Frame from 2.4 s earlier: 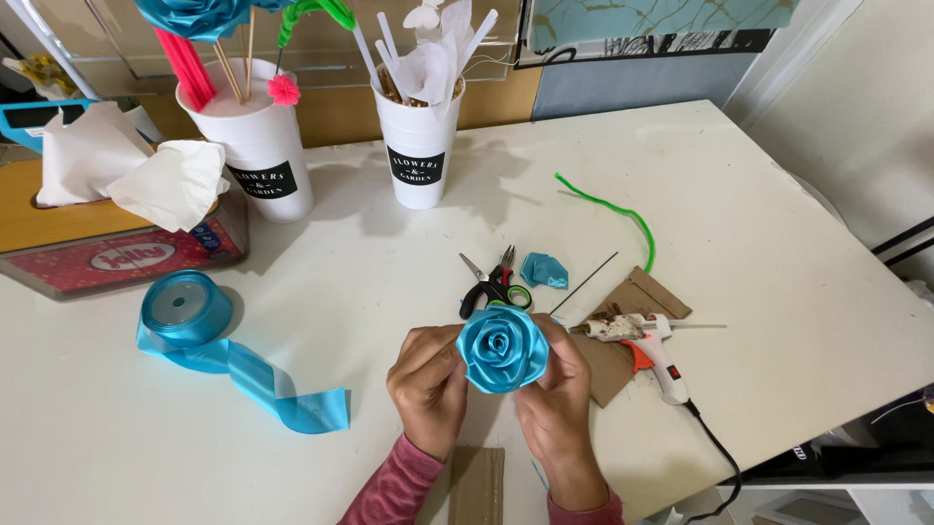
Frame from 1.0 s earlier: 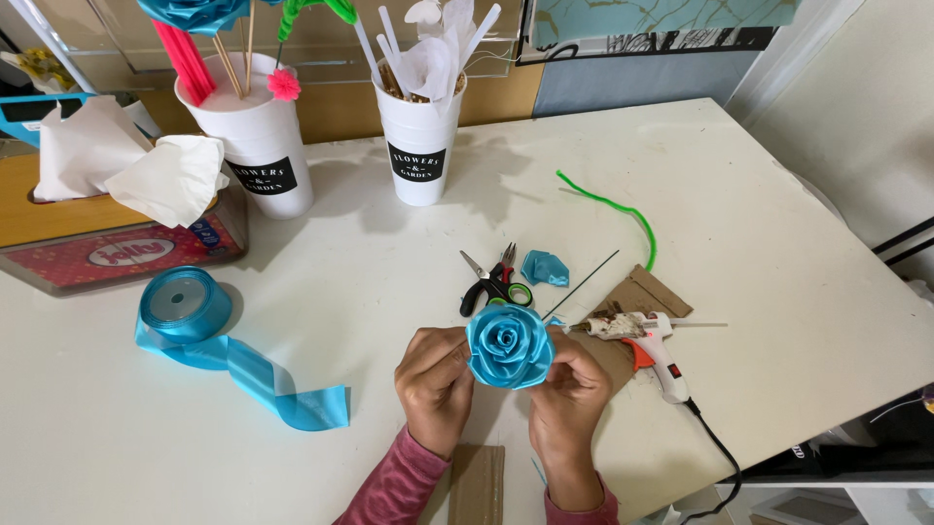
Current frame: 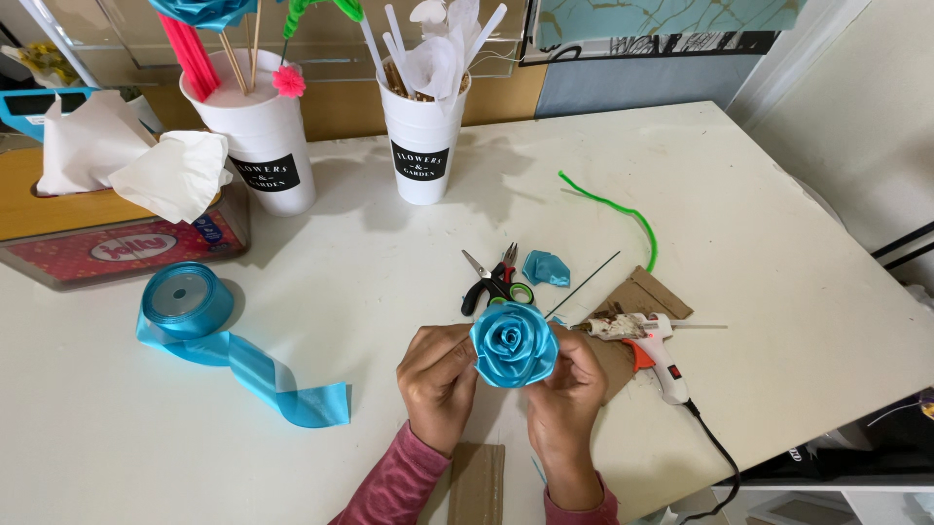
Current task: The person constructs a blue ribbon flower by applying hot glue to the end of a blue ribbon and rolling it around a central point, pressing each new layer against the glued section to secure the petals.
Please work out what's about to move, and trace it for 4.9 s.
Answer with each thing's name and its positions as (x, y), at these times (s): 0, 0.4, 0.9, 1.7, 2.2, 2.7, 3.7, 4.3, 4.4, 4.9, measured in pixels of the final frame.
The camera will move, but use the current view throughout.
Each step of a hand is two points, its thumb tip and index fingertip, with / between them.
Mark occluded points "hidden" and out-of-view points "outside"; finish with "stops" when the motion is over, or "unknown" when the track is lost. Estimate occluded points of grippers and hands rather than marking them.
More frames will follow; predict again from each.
blue ribbon rose: (512, 344) (509, 345) (528, 357) (532, 363) (531, 362) (513, 347) (493, 336) stops
left hand: (483, 342)/(489, 344) (473, 336)/(483, 332) (491, 341)/(500, 360) (502, 347)/(506, 348) (489, 343)/(510, 339) (476, 335)/(488, 339) (457, 324)/(468, 320) stops
right hand: (507, 363)/(535, 340) (481, 383)/(531, 305) (481, 376)/(489, 319) (485, 388)/(494, 354) (464, 383)/(475, 342) (484, 410)/(494, 294) (532, 342)/(527, 340) (532, 374)/(560, 291) (520, 378)/(540, 297) (518, 365)/(533, 318)

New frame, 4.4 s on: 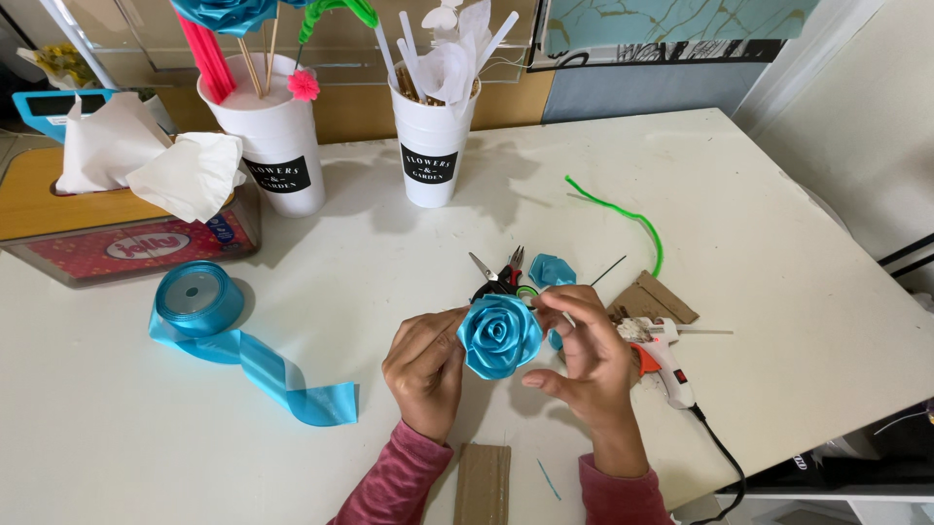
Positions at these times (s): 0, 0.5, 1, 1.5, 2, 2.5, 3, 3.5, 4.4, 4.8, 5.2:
blue ribbon rose: (499, 335) (498, 334) (497, 332) (497, 334) (495, 331) (504, 339) (503, 335) (483, 322) (518, 365) (516, 363) (504, 376)
left hand: (465, 324)/(474, 319) (463, 324)/(472, 319) (464, 325)/(470, 321) (465, 326)/(471, 321) (461, 322)/(470, 317) (467, 317)/(475, 315) (464, 316)/(471, 313) (449, 312)/(456, 308) (513, 343)/(514, 335) (528, 400)/(525, 328) (518, 393)/(499, 357)
right hand: (527, 378)/(548, 299) (525, 365)/(540, 319) (524, 357)/(543, 321) (532, 363)/(550, 321) (518, 368)/(535, 314) (530, 338)/(530, 305) (530, 327)/(526, 309) (567, 319)/(532, 305) (493, 340)/(495, 319) (490, 340)/(490, 337) (485, 350)/(492, 354)

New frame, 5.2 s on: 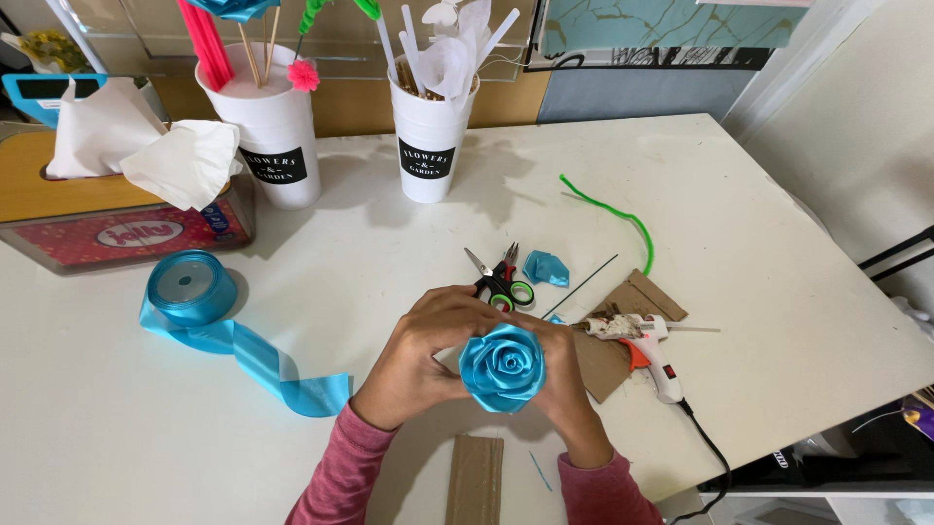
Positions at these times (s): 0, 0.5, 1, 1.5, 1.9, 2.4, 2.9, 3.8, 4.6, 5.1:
blue ribbon rose: (502, 367) (495, 365) (486, 350) (480, 341) (491, 352) (506, 370) (506, 369) (516, 372) (507, 362) (508, 359)
small folded blue ribbon petal: (560, 329) (560, 329) (560, 329) (550, 324) (550, 309) (500, 305) (499, 316) (511, 327) (506, 316) (508, 314)
left hand: (517, 384)/(498, 348) (505, 360)/(502, 344) (476, 335)/(484, 328) (483, 332)/(485, 330) (500, 346)/(494, 353) (506, 359)/(509, 364) (504, 361)/(510, 361) (510, 365)/(521, 360) (503, 357)/(506, 366) (501, 354)/(501, 369)
right hand: (484, 343)/(490, 347) (472, 341)/(493, 357) (587, 325)/(587, 303) (561, 318)/(555, 313) (553, 306)/(570, 305) (498, 300)/(516, 300) (513, 314)/(509, 317) (507, 334)/(496, 323) (516, 325)/(498, 316) (515, 330)/(494, 320)

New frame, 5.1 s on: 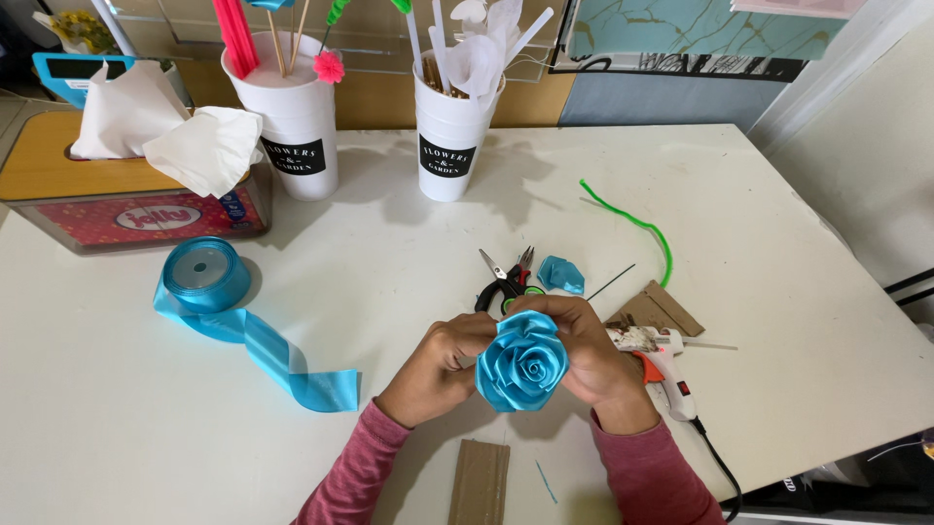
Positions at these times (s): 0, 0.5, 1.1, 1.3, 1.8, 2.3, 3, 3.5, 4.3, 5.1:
blue ribbon rose: (522, 366) (524, 360) (519, 349) (517, 345) (515, 342) stops
small folded blue ribbon petal: (528, 321) (535, 318) (535, 308) (532, 304) (529, 300) stops
left hand: (515, 360)/(515, 376) (513, 349)/(509, 372) (512, 347)/(507, 369) (507, 346)/(509, 365) (505, 344)/(501, 366) (505, 342)/(495, 367) (506, 344)/(501, 366) stops
right hand: (531, 336)/(510, 324) (532, 332)/(519, 323) (531, 322)/(520, 319) (530, 320)/(521, 315) stops

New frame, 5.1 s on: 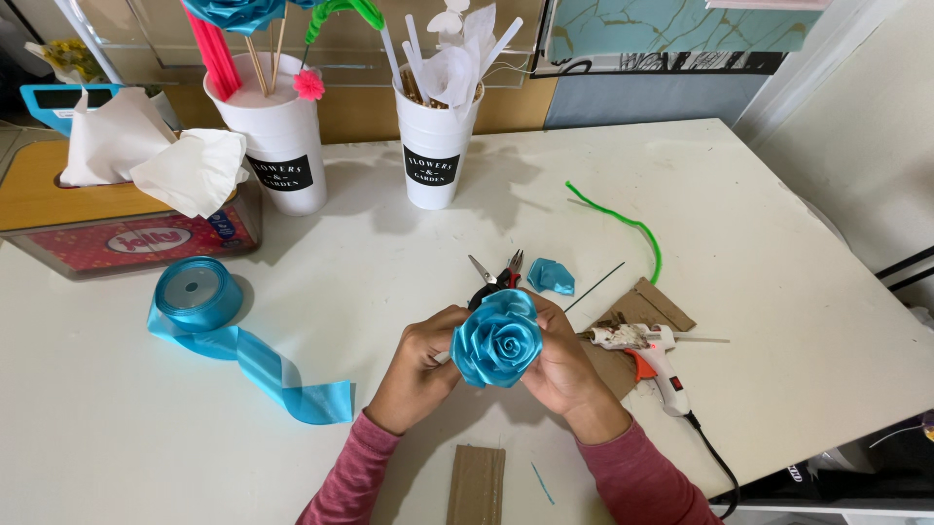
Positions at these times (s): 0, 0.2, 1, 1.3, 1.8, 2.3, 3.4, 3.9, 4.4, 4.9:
blue ribbon rose: (496, 343) (497, 344) (458, 323) (467, 325) (469, 313) (466, 295) (434, 279) (485, 300) (422, 295) (421, 306)
small folded blue ribbon petal: (509, 299) (511, 300) (582, 247) (567, 289) (549, 317) (549, 317) (571, 319) (521, 345) (491, 324) (492, 327)
white hot glue gun with orange trigger: (647, 346) (647, 346) (647, 346) (647, 346) (647, 346) (645, 350) (625, 264) (531, 282) (641, 350) (622, 371)
left hand: (494, 346)/(486, 371) (493, 348)/(485, 373) (462, 328)/(444, 361) (475, 331)/(467, 351) (470, 332)/(468, 351) (465, 331)/(473, 339) (452, 318)/(457, 317) (503, 342)/(465, 362) (475, 329)/(442, 352) (479, 333)/(468, 335)
right hand: (509, 322)/(503, 315) (507, 323)/(503, 314) (593, 253)/(597, 231) (579, 288)/(569, 278) (621, 331)/(610, 315) (636, 381)/(678, 380) (583, 314)/(600, 304) (519, 344)/(515, 338) (602, 376)/(615, 377) (604, 392)/(620, 399)

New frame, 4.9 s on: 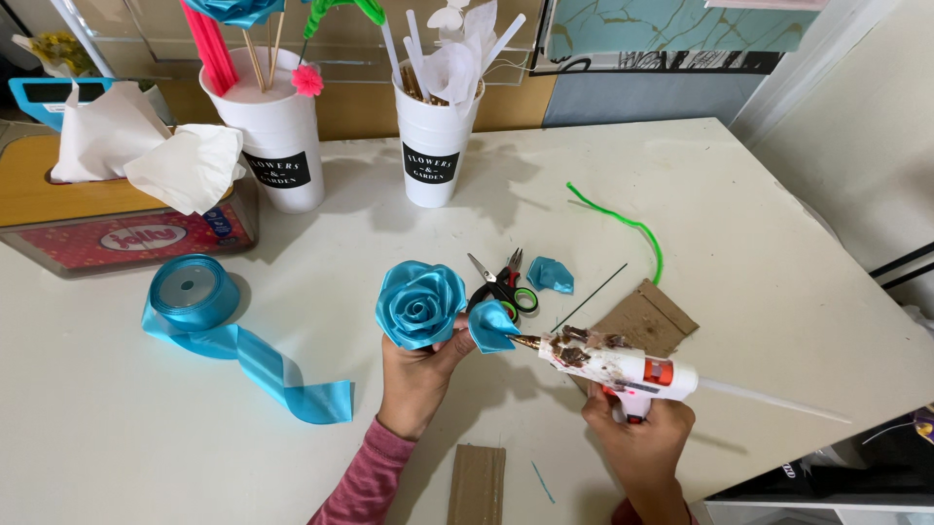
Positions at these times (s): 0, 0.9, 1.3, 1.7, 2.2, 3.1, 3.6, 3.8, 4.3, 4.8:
blue ribbon rose: (420, 305) (424, 305) (424, 305) (427, 305) (426, 305) (430, 310) (428, 312) (433, 312) (415, 310) (441, 323)
small folded blue ribbon petal: (492, 327) (494, 326) (495, 327) (494, 328) (495, 328) (497, 333) (494, 336) (499, 338) (486, 334) (504, 355)
white hot glue gun with orange trigger: (622, 370) (615, 372) (614, 371) (630, 370) (617, 373) (625, 375) (629, 381) (621, 367) (644, 335) (634, 345)
left hand: (479, 332)/(467, 334) (478, 333)/(474, 326) (481, 334)/(476, 326) (480, 333)/(475, 329) (480, 333)/(473, 330) (483, 335)/(474, 325) (484, 334)/(474, 327) (486, 338)/(477, 325) (474, 332)/(466, 320) (491, 354)/(476, 327)
right hand: (602, 391)/(618, 398) (596, 392)/(608, 401) (596, 392)/(609, 404) (603, 387)/(615, 393) (597, 395)/(611, 395) (604, 398)/(615, 410) (606, 405)/(619, 411) (595, 394)/(616, 413) (641, 378)/(663, 352) (586, 337)/(573, 323)

